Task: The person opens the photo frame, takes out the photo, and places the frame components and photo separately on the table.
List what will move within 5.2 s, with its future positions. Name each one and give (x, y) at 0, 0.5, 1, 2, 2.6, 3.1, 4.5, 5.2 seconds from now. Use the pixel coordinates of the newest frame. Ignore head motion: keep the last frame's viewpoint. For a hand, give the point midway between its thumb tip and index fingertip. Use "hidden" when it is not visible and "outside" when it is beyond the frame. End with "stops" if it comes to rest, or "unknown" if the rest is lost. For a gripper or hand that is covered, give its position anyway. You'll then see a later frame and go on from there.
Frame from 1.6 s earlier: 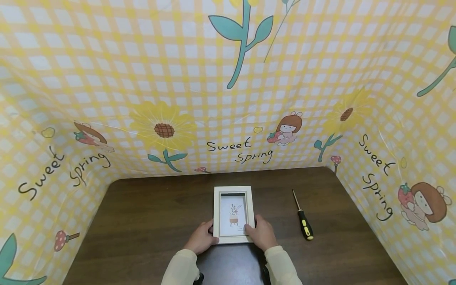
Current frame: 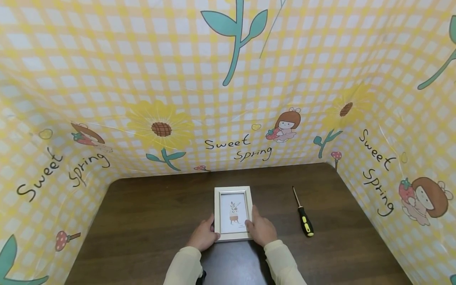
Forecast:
white picture frame: (234, 213) (235, 218) (242, 228) (264, 242) (271, 246) (271, 247) (238, 230) (218, 218)
photo of a potted plant: (234, 213) (235, 218) (242, 229) (264, 244) (271, 247) stops
left hand: (209, 222) (211, 228) (216, 238) (239, 253) (246, 258) (244, 255) (214, 237) (193, 224)
right hand: (244, 212) (246, 217) (252, 226) (275, 241) (282, 245) (282, 244) (251, 229) (231, 218)

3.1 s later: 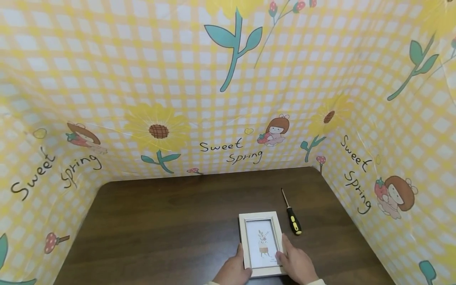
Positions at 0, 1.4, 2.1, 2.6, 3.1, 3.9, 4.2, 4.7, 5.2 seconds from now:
white picture frame: (262, 244) (231, 228) (213, 218) (208, 211) (205, 206) stops
left hand: (237, 253) (208, 236) (188, 224) (184, 216) (181, 210) (184, 207) (184, 207) (182, 208) (172, 223)
right hand: (273, 241) (244, 227) (224, 217) (220, 209) (214, 205) (215, 201) (213, 203) (214, 202) (220, 207)

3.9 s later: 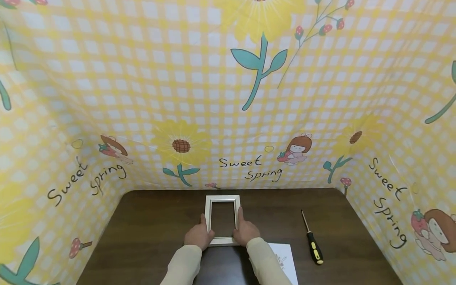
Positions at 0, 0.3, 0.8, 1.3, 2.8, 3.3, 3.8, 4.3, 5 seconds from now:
clear plastic sheet: hidden hidden hidden hidden (280, 267) (280, 267) (280, 266) (275, 255) (266, 238)
left hand: (200, 221) (200, 221) (198, 221) (187, 236) (260, 280) (260, 280) (261, 279) (255, 266) (246, 251)
right hand: (231, 217) (229, 218) (230, 218) (236, 224) (281, 276) (282, 275) (284, 274) (283, 263) (274, 246)

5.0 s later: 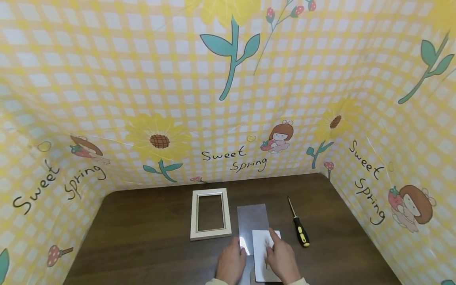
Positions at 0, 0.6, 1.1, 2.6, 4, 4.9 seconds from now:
photo of a potted plant: (267, 254) (267, 254) (267, 254) (267, 254) (268, 255) (245, 256)
clear plastic sheet: (254, 228) (253, 218) (252, 213) stops
left hand: (234, 243) (234, 233) (235, 230) (233, 228) (248, 259) (224, 261)
right hand: (261, 235) (260, 224) (258, 220) (254, 219) (272, 256) (252, 261)

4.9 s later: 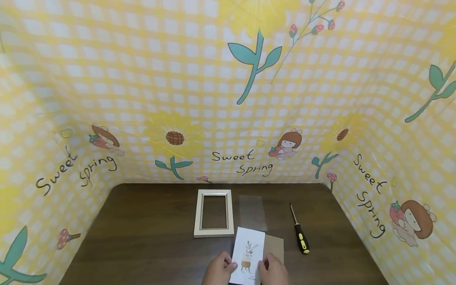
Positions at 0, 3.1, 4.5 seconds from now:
photo of a potted plant: (247, 256) hidden (213, 274)
brown backing board: (272, 255) (268, 257) (263, 267)
right hand: (253, 262) (247, 254) (242, 270)

